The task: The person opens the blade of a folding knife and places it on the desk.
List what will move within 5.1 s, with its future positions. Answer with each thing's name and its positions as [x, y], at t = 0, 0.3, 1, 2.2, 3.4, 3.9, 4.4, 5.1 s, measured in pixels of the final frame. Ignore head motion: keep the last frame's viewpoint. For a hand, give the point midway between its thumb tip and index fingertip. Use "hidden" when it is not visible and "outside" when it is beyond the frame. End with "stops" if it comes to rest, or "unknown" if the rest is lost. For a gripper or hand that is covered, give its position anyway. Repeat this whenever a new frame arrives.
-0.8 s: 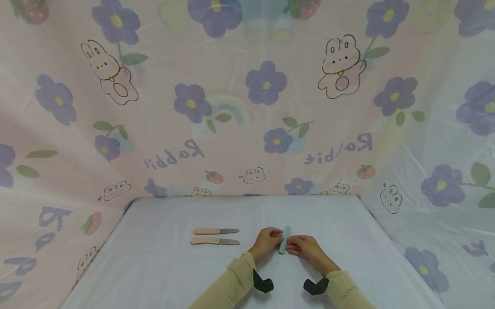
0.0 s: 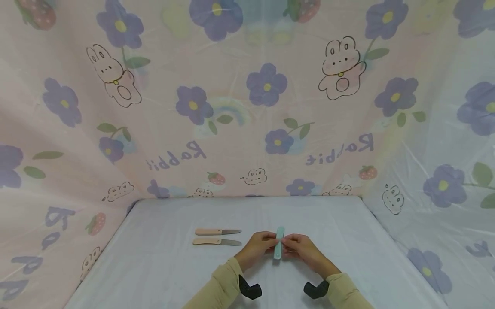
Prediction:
mint green folding knife: [278, 243] [272, 246] [264, 251] [263, 256] [258, 261] [252, 259] [245, 255] [240, 250]
left hand: [282, 240] [275, 243] [266, 248] [262, 250] [258, 254] [249, 249] [238, 247] [233, 246]
right hand: [285, 243] [278, 247] [270, 251] [272, 252] [270, 254] [269, 251] [267, 251] [265, 251]

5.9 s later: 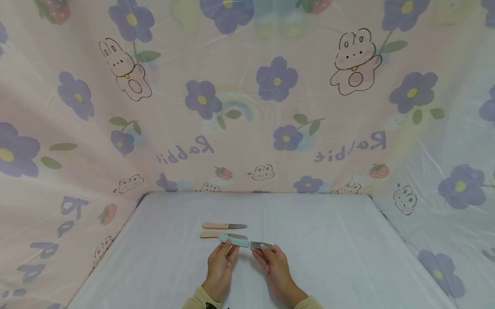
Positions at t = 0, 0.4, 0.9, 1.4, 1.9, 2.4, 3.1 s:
mint green folding knife: [242, 243] [241, 244] [234, 246] [228, 247] [222, 249] stops
left hand: [230, 241] [229, 243] [221, 244] [215, 249] [210, 252] stops
right hand: [265, 249] [264, 252] [257, 253] [253, 252] [247, 253] stops

